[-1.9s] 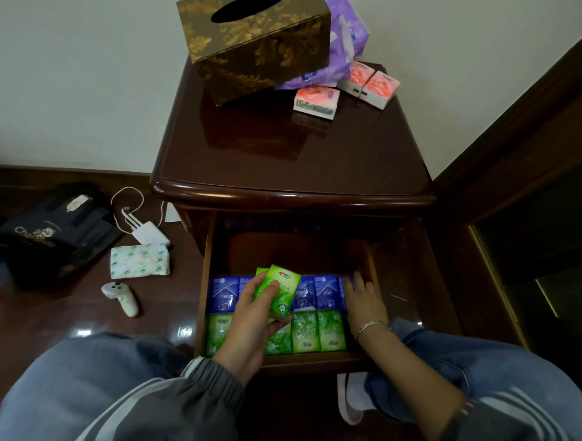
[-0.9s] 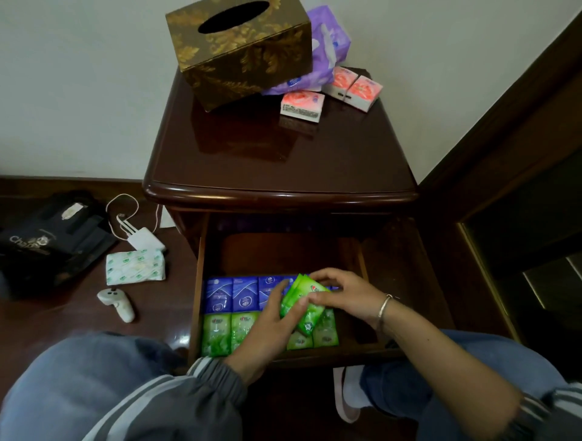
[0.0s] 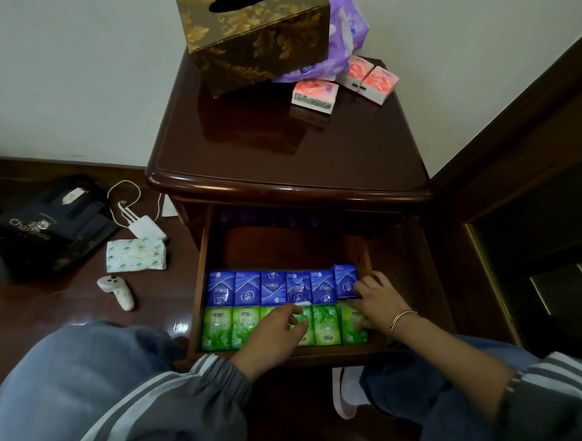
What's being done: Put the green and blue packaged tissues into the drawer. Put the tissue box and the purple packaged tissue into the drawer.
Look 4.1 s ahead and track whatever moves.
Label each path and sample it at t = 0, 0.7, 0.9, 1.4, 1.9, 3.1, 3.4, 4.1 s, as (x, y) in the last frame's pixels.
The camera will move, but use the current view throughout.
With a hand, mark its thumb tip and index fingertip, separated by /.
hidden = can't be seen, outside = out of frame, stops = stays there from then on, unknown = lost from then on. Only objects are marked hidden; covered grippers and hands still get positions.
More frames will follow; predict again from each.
blue pocket tissue pack: (346, 281) (333, 288) (339, 291) stops
brown and gold tissue box: (255, 40) (255, 40) (255, 40) (255, 40) (255, 14) (222, 218) (298, 237) (413, 165)
thin purple tissue pack: (342, 40) (342, 40) (342, 40) (342, 40) (342, 40) (342, 40) (342, 40) (321, 34)
left hand: (308, 317)/(303, 306) (297, 311)/(295, 285) (313, 287)/(312, 264) (320, 282)/(317, 254) (218, 73)/(211, 25) (187, 296)/(205, 231) (268, 307)/(303, 263) (278, 77)/(281, 46)
right hand: (355, 325)/(343, 297) (329, 273)/(333, 270) (336, 284)/(333, 272) (340, 282)/(331, 255) (366, 167)/(375, 148) (353, 230)/(340, 208) (383, 292)/(372, 244) (464, 200)/(448, 199)

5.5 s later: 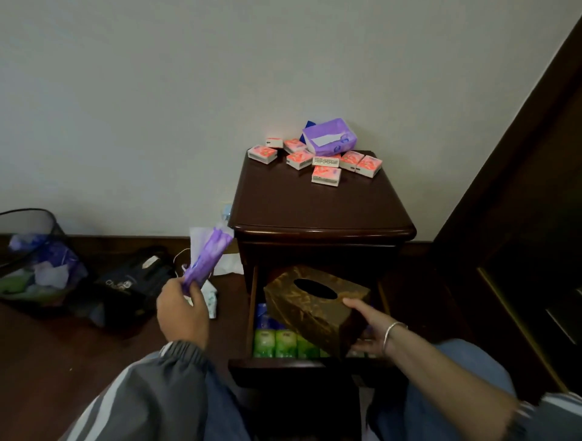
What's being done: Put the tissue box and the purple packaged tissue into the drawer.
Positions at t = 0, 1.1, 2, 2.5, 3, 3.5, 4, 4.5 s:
brown and gold tissue box: (316, 307) (320, 300) (315, 291) (301, 286) (301, 289) (298, 284) stops
thin purple tissue pack: (207, 259) (289, 352) stops
left hand: (190, 283)/(188, 287) (283, 316)/(279, 296) (288, 297)/(279, 280) (275, 281)/(267, 274) (269, 296)/(268, 278) (263, 302)/(265, 281) (263, 301)/(259, 287) (258, 300)/(250, 295)
right hand: (340, 304)/(346, 314) (352, 281)/(355, 293) (345, 285)/(339, 287) (328, 265)/(325, 275) (329, 277)/(332, 281) (334, 291)/(327, 275) (332, 298)/(326, 283) (329, 306)/(334, 305)

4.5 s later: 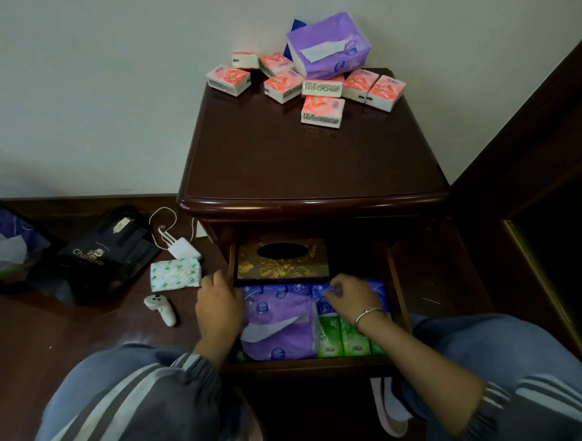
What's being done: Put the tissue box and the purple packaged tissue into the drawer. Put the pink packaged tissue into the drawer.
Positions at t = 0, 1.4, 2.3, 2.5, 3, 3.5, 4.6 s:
thin purple tissue pack: (279, 326) (354, 254) (352, 262) (352, 262) hidden hidden hidden
wooden drawer: hidden (313, 228) (312, 223) (313, 224) (318, 278) stops
pink pocket tissue packs: (228, 80) (228, 80) (228, 80) (228, 80) (228, 80) (228, 80) (244, 83)
left hand: (233, 291)/(223, 283) (227, 305)/(231, 299) (235, 239)/(213, 205) (218, 258)/(200, 223) (167, 355)/(177, 345) (165, 312)/(178, 330) (267, 81)/(251, 46)
right hand: (325, 292)/(330, 287) (357, 267)/(353, 267) (402, 227)/(421, 206) (422, 241)/(433, 211) (506, 312)/(478, 356) (490, 271)/(477, 305) (317, 144)/(324, 121)

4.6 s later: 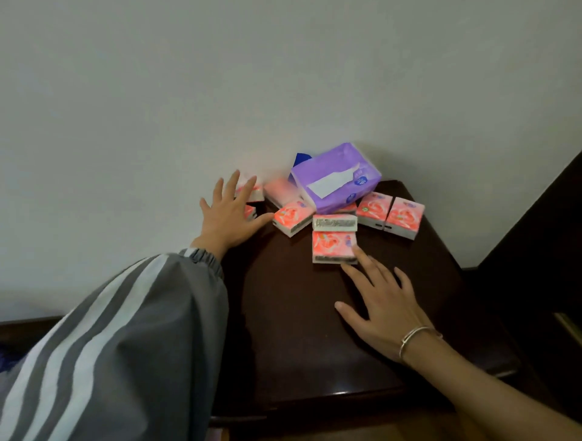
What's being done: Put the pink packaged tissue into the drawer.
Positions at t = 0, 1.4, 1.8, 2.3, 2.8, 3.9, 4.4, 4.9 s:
pink pocket tissue packs: (247, 212) (218, 300) outside outside outside outside outside outside
pink pocket tissue packs: (334, 247) (341, 301) outside outside outside outside outside outside
left hand: (273, 215)/(254, 179) (242, 314)/(221, 300) outside outside outside outside outside outside
right hand: (339, 301)/(342, 262) (328, 327)/(338, 263) outside/(365, 396) outside outside outside outside outside

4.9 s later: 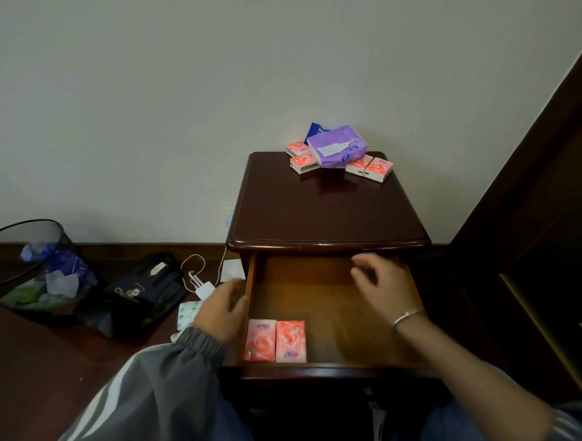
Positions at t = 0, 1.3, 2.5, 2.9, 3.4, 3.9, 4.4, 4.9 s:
thick purple tissue pack: (336, 146) (334, 145) (245, 188) stops
pair of pink pocket tissue packs: (369, 167) (369, 167) (369, 167) (369, 167) (369, 167) (362, 170) (375, 221) (348, 301)
pink pocket tissue packs: (305, 163) hidden (309, 164) (320, 192) (322, 209) (323, 209) (325, 218) (264, 265)
pink pocket tissue packs: (297, 149) (297, 149) (298, 148) (298, 176) (302, 193) (303, 192) (309, 202) (247, 251)
left hand: (246, 295)/(240, 274) (317, 163)/(322, 150) (316, 162)/(304, 149) (330, 191)/(303, 182) (334, 208)/(301, 194) (334, 209)/(311, 189) (336, 223)/(318, 205) (284, 272)/(256, 250)
right hand: (352, 271)/(352, 258) (368, 210)/(381, 195) (369, 212)/(382, 198) (369, 211)/(382, 199) (382, 204)/(387, 194) (350, 176)/(361, 163) (361, 228)/(371, 212) (335, 317)/(337, 282)

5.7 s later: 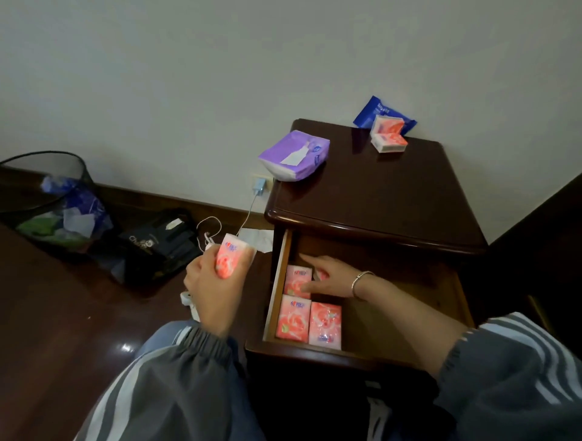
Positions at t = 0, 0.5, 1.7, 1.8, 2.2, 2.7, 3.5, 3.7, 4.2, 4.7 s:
pink pocket tissue packs: (234, 256) (248, 253) (393, 326) (391, 323) (378, 312) (324, 286) (328, 284) (328, 284) hidden hidden
pink pocket tissue packs: (213, 248) (225, 243) (321, 259) (322, 262) (303, 277) (301, 281) (299, 281) (299, 281) hidden hidden
pink pocket tissue packs: (388, 134) (388, 134) (388, 134) (388, 134) (388, 134) (388, 134) (388, 134) (388, 134) (398, 138) (381, 160)
left hand: (248, 251)/(218, 244) (263, 249)/(235, 236) (329, 263)/(322, 241) (334, 266)/(317, 245) (306, 271)/(300, 257) (302, 275)/(297, 253) (366, 178)/(371, 163) (391, 170)/(396, 143) (406, 156)/(397, 116) (394, 175)/(371, 156)
right hand: (299, 286)/(301, 254) (314, 261)/(313, 253) (396, 312)/(394, 299) (395, 311)/(394, 298) (378, 297)/(381, 280) (314, 278)/(327, 259) (433, 188)/(444, 176) (425, 192)/(435, 180) stops

